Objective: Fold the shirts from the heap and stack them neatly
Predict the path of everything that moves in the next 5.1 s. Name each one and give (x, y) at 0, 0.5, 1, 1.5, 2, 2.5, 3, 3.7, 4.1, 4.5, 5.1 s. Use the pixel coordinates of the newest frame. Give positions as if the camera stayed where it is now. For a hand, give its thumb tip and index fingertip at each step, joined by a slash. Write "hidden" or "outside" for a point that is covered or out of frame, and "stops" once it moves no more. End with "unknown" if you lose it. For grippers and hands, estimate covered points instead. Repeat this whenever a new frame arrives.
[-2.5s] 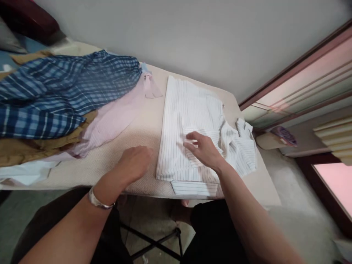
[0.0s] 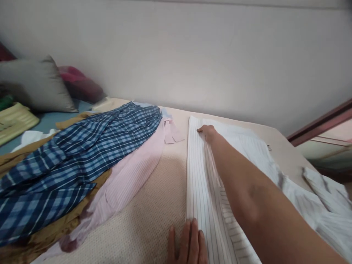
white pinstriped shirt: (234, 187) (235, 183) (237, 188) (253, 215) (233, 200) (238, 206) (244, 209) (238, 201) (243, 201) (243, 195) (259, 216)
right hand: (197, 129)/(200, 129) (197, 122)/(204, 117) (182, 127)/(186, 123) (176, 180)/(182, 161) (282, 193)/(294, 189) outside (285, 119)/(280, 124) (211, 139)/(208, 136) (195, 143)/(199, 143) (194, 141)/(195, 140) (225, 240)/(217, 223)

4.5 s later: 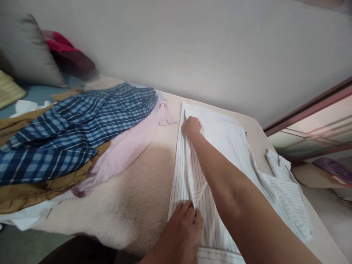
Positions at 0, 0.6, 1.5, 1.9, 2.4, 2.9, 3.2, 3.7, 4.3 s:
white pinstriped shirt: (219, 167) (225, 172) (230, 181) (230, 182) (230, 179) (231, 181) (231, 184) stops
left hand: (198, 228)/(200, 211) (176, 208)/(175, 211) (176, 198)/(177, 200) (177, 203)/(182, 191) (175, 224)/(183, 191) (172, 227)/(183, 191) (171, 227)/(183, 191) (169, 226)/(179, 190) (167, 225)/(180, 189)
right hand: (186, 124)/(187, 124) (199, 187)/(196, 180) (192, 222)/(191, 226) (193, 222)/(191, 226) (192, 223)/(191, 224) (189, 227)/(189, 222) (192, 227)/(189, 221) (190, 228)/(188, 219) (190, 229)/(187, 217)

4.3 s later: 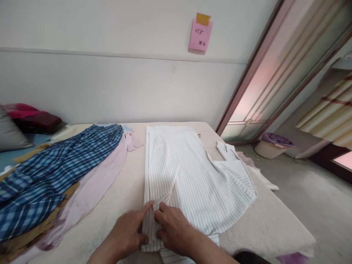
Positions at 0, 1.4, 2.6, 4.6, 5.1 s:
white pinstriped shirt: (180, 180) (182, 180) (178, 178) (172, 181) (171, 180)
left hand: (142, 239)/(151, 202) (142, 235)/(151, 201) (163, 217)/(164, 199) (174, 138)/(174, 133) (174, 138)/(172, 134)
right hand: (161, 233)/(158, 223) (157, 233)/(157, 220) (244, 184)/(249, 187) unknown

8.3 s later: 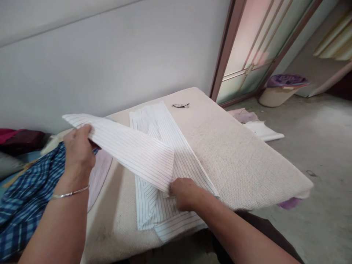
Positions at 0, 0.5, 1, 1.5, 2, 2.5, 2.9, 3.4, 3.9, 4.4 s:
white pinstriped shirt: (164, 165) (162, 164) (162, 163) (164, 161) (163, 158) (163, 158) (163, 161) (163, 160) (164, 160) (159, 159)
right hand: (182, 206)/(176, 198) (179, 209)/(178, 195) (177, 192)/(170, 191) (178, 182)/(178, 187) (181, 174)/(181, 178) (182, 177)/(183, 171) (184, 182)/(183, 173) (184, 182)/(182, 173) (190, 152)/(192, 158) (191, 158)/(192, 162)

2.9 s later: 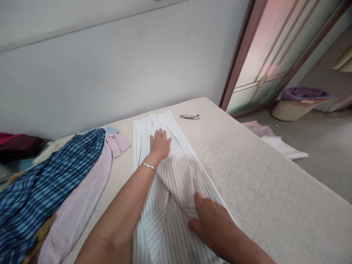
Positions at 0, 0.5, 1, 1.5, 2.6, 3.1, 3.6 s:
left hand: (171, 138)/(167, 132) (175, 141)/(171, 134) (159, 225)/(162, 201) (131, 231)/(136, 212) (127, 218)/(121, 229) (142, 244)/(140, 245) (141, 255)/(146, 247)
right hand: (198, 220)/(195, 203) (198, 220)/(194, 204) (208, 179)/(211, 188) (208, 187)/(211, 194) (204, 195)/(212, 205) (207, 192)/(214, 192) (213, 200)/(212, 188)

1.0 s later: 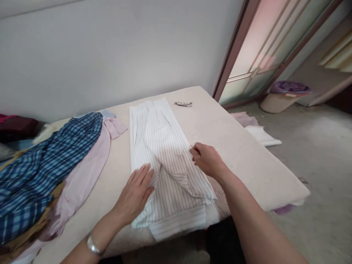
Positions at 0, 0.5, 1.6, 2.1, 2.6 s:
left hand: (151, 184)/(154, 168) (130, 187)/(133, 175) (125, 181)/(121, 189) (138, 198)/(136, 199) (137, 204)/(141, 200)
right hand: (190, 151)/(192, 157) (190, 157)/(191, 161) (186, 164)/(191, 170) (189, 161)/(194, 162) (193, 167)/(194, 160)

